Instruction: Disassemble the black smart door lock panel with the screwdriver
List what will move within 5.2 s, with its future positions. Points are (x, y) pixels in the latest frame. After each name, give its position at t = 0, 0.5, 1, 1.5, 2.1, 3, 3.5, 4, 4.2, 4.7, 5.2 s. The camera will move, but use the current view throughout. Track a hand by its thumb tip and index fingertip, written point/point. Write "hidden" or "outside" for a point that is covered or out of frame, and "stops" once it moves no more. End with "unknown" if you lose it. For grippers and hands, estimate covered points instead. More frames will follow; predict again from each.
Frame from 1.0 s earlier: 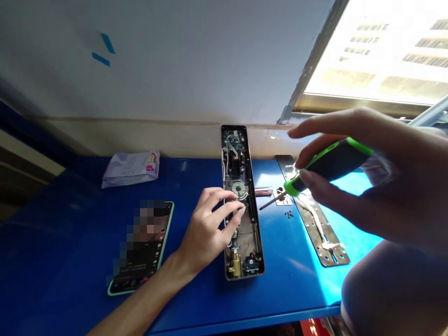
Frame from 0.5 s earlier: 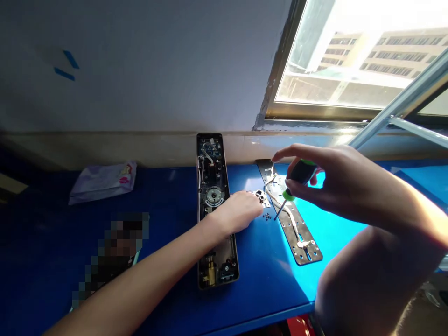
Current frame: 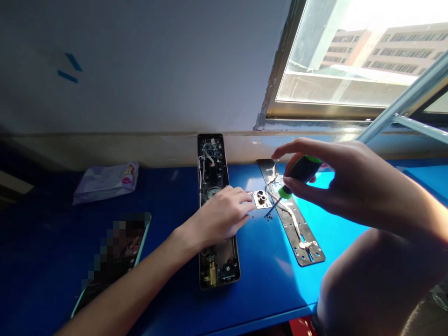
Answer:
green and black screwdriver: (294, 179) (209, 185) (196, 201) (192, 212) (195, 205) (191, 204) (195, 205) (196, 205) (193, 206) (193, 204) (196, 203)
right hand: (285, 181)/(271, 163) (204, 192)/(197, 174) (169, 208)/(196, 205) (182, 218)/(165, 202) (172, 209)/(174, 197) (166, 206)/(177, 197) (167, 209)/(172, 194) (169, 205)/(175, 194) (191, 208)/(160, 184) (183, 209)/(164, 183) (170, 210)/(175, 196)

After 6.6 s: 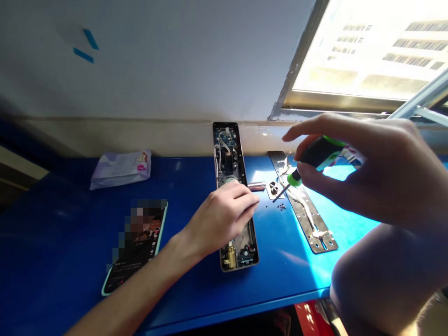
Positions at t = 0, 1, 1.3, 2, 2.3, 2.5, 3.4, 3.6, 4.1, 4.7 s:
green and black screwdriver: (308, 164) (325, 174) (316, 172) (272, 173) (276, 170) (280, 168) (263, 179) (265, 173) stops
left hand: (255, 204)/(262, 207) (265, 200)/(271, 207) (262, 193)/(271, 192) (232, 207)/(235, 188) stops
right hand: (299, 167)/(282, 149) (318, 176)/(300, 165) (308, 175)/(296, 164) (269, 175)/(267, 174) (275, 173)/(270, 170) (276, 170)/(272, 169) (256, 184)/(232, 167) (243, 176)/(245, 176) (249, 172)/(251, 178) (255, 171)/(241, 168)

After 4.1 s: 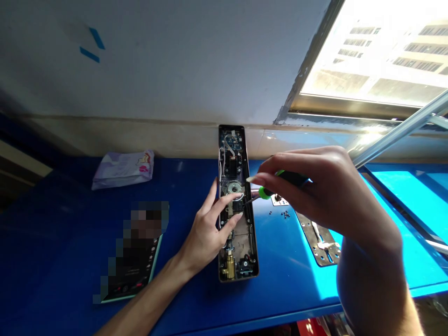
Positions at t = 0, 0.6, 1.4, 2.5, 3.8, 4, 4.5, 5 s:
green and black screwdriver: (273, 187) (275, 186) (278, 184) (277, 187) (274, 187) (273, 187) (289, 181) (319, 174)
left hand: (237, 213)/(239, 194) (238, 211)/(239, 195) (236, 210)/(236, 196) (236, 210)/(237, 195) (235, 210)/(236, 195) (235, 211)/(236, 196) (239, 215)/(243, 210) (244, 211)/(246, 210)
right hand: (257, 183)/(259, 187) (263, 181)/(248, 176) (257, 185)/(262, 191) (267, 186)/(251, 179) (268, 192)/(246, 171) (267, 187)/(247, 173) (278, 186)/(260, 160) (309, 178)/(289, 154)

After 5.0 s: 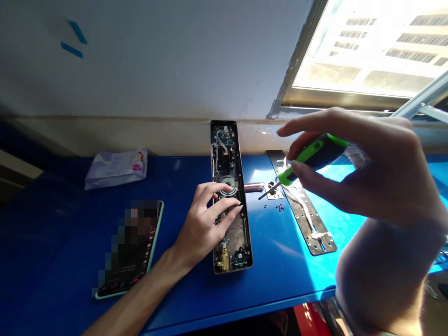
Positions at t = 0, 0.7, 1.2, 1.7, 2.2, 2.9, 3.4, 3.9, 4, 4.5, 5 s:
green and black screwdriver: (302, 163) (356, 174) (369, 172) (368, 170) (358, 172) (313, 166) (261, 168) (250, 191) (249, 197) (239, 207) (240, 210)
black smart door lock panel: (228, 191) (228, 191) (228, 191) (228, 191) (228, 191) (228, 191) (228, 191) (220, 198) (220, 198) (220, 198) (219, 201)
left hand: (237, 205)/(239, 203) (261, 198)/(264, 206) (258, 197)/(265, 202) (258, 193)/(263, 201) (267, 199)/(271, 205) (231, 185)/(230, 170) (214, 186)/(209, 169) (208, 187)/(205, 172) stops
right hand: (294, 169)/(273, 145) (320, 176)/(294, 152) (326, 175)/(299, 149) (325, 175)/(300, 149) (322, 175)/(297, 153) (295, 170)/(275, 156) (259, 176)/(249, 170) (251, 196)/(246, 190) (251, 203)/(246, 197) (241, 224)/(233, 210) (240, 221)/(231, 215)

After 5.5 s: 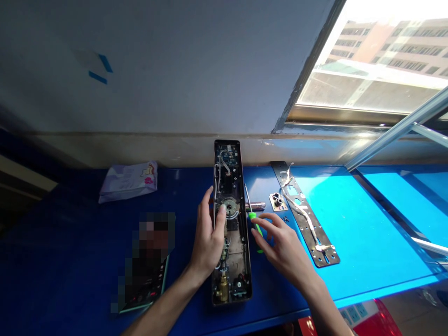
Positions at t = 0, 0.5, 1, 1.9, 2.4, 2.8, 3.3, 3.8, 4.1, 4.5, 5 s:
black smart door lock panel: (230, 216) (230, 215) (229, 216) (229, 218) (228, 223) (229, 228) stops
left hand: (222, 205)/(213, 188) (215, 202)/(212, 185) (211, 200)/(210, 186) (214, 198)/(208, 182) (216, 197)/(211, 182) (215, 199)/(211, 182) (213, 200)/(211, 185) (213, 199)/(211, 185) (214, 197)/(210, 182) (215, 189)/(209, 173) (212, 196)/(210, 178)
right hand: (257, 229)/(249, 222) (244, 207)/(237, 197) (233, 210)/(228, 203) (245, 204)/(239, 197) (251, 217)/(254, 213) (261, 226)/(256, 225) (257, 229)/(253, 231) (276, 191)/(275, 194) (261, 200)/(259, 203) (232, 186)/(229, 189) (227, 178)/(221, 180)

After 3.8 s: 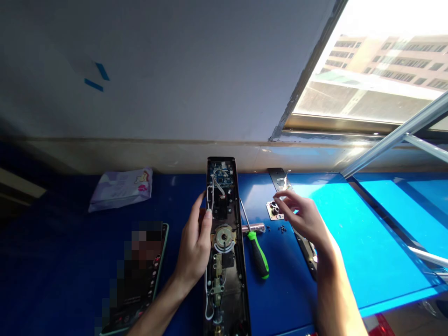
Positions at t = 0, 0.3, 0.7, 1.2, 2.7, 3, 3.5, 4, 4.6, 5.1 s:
left hand: (209, 209)/(207, 193) (210, 207)/(206, 191) (211, 199)/(205, 182) (208, 206)/(206, 186) (214, 208)/(207, 187) (213, 213)/(206, 188) (207, 211)/(205, 191) (203, 205)/(201, 188) (207, 207)/(206, 189) (208, 208)/(206, 190)
right hand: (273, 201)/(273, 203) (259, 210)/(256, 213) (229, 196)/(225, 199) (223, 188)/(218, 189) (211, 187)/(206, 188) (210, 186)/(204, 187) (210, 188)/(202, 188) (217, 200)/(211, 198) (213, 191)/(205, 187) (213, 191)/(207, 198)

